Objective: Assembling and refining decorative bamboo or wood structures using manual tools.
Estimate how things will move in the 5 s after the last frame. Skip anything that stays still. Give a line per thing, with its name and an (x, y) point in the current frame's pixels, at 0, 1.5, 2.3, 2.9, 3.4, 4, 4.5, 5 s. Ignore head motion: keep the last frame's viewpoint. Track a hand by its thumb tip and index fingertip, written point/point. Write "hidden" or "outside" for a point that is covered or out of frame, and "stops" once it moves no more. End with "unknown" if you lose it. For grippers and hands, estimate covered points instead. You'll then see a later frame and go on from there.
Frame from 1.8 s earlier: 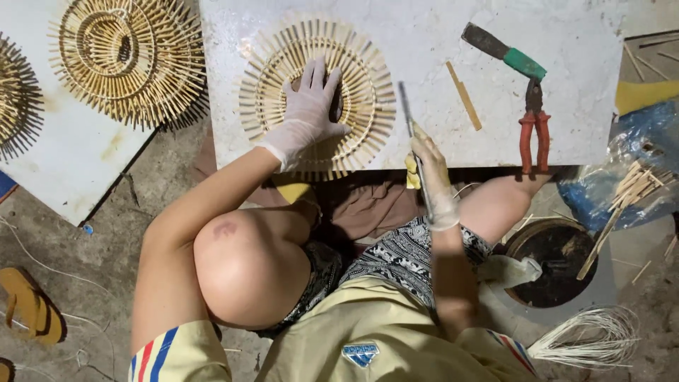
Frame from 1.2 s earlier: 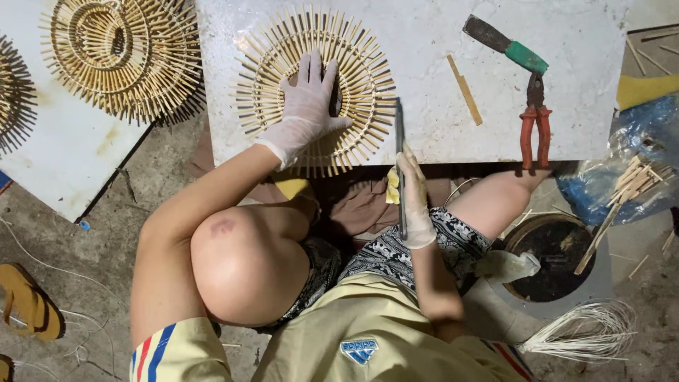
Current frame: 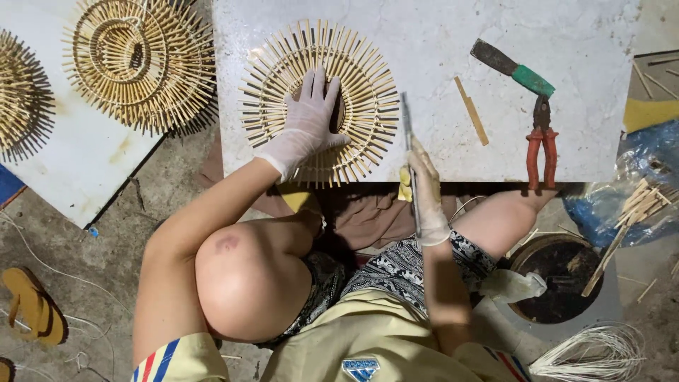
left hand: (347, 144)/(333, 75) (335, 152)/(339, 82) (344, 145)/(330, 72) (345, 141)/(313, 72) (340, 149)/(322, 76) (339, 143)/(306, 85) (332, 151)/(317, 85) (328, 152)/(325, 86)
right hand: (412, 151)/(412, 134) (419, 148)/(420, 131) (417, 145)/(411, 131) (418, 142)/(415, 127) (419, 138)/(416, 121) (422, 143)/(419, 137) (419, 146)/(414, 129) (419, 145)/(420, 130)

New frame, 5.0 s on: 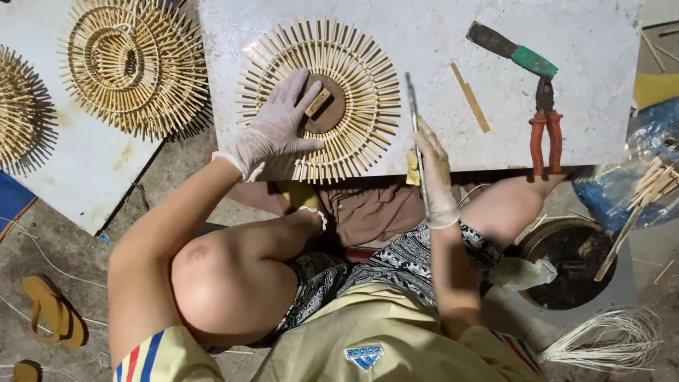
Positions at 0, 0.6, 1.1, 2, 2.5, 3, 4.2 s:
round bamboo spoke ring: (319, 101) (322, 99) (325, 98) (327, 99) (343, 105) (343, 102) (339, 90)
flat dark metal bar: (418, 146) (423, 148) (425, 148) (429, 145) (416, 150) (373, 168) (454, 134)
brown wooden disc with handle: (318, 103) (321, 102) (324, 101) (325, 104) (344, 113) stops
left hand: (322, 145)/(315, 78) (334, 139)/(304, 77) (326, 143)/(314, 76) (278, 87)/(240, 44) (277, 95)/(292, 107) (272, 102)/(293, 111) (260, 86)/(286, 95)
right hand: (414, 134)/(415, 118) (422, 135)/(417, 118) (419, 136)/(418, 119) (435, 130)/(427, 113) (398, 145)/(400, 115) (366, 181)/(363, 156) (441, 132)/(463, 104)

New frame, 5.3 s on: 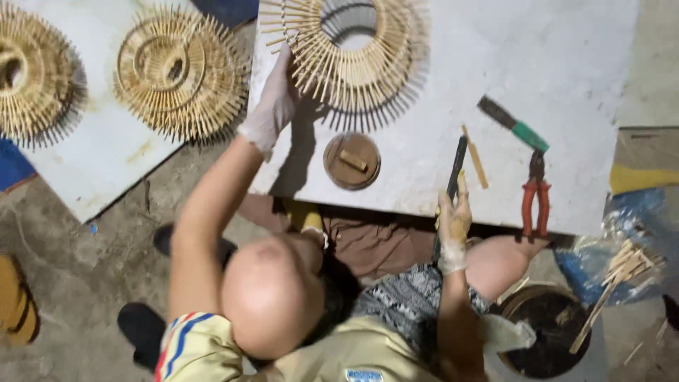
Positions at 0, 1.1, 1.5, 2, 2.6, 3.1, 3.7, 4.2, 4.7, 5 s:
round bamboo spoke ring: (348, 21) outside stops
round bamboo spoke ring: (162, 64) (175, 71) (170, 68) (197, 29) (383, 108) (405, 156) (372, 161) (367, 165) (383, 188) (382, 189)
flat dark metal bar: (451, 195) (460, 202) (466, 201) (434, 195) (393, 216) (468, 216) (454, 211) (420, 203) (389, 213) (352, 205)
left hand: (284, 46)/(307, 48) (162, 122)/(162, 123) (148, 114)/(158, 128) (138, 70)/(173, 79) (288, 135)/(305, 128) (344, 183)/(355, 167) (305, 199)/(279, 169) (322, 197)/(333, 188) (325, 196)/(333, 196) (329, 200)/(337, 196)
right hand: (440, 192)/(461, 171) (449, 197)/(466, 176) (456, 196)/(472, 177) (426, 199)/(437, 169) (389, 188)/(389, 156) (461, 229)/(479, 195) (452, 218)/(450, 200) (417, 213)/(409, 201) (373, 217)/(375, 213) (336, 210)/(351, 198)

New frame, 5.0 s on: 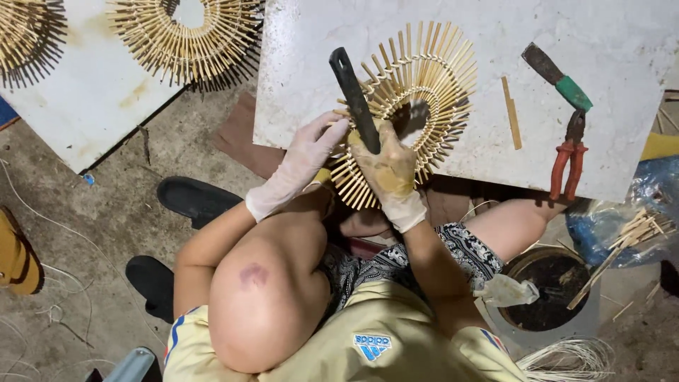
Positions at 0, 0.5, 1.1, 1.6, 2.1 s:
round bamboo spoke ring: (406, 115) (411, 119) (395, 69) (396, 75) (412, 73)
flat dark metal bar: (369, 133) (379, 130) (429, 140) (419, 160) (396, 153)
left hand: (342, 127)/(350, 123) (348, 123)/(354, 115) (306, 86)/(321, 84) (308, 90)/(319, 84) (326, 95)/(338, 99)
right hand: (350, 138)/(368, 126) (362, 136)/(362, 130) (421, 146)/(435, 113) (398, 158)/(399, 131) (406, 126)/(392, 130)

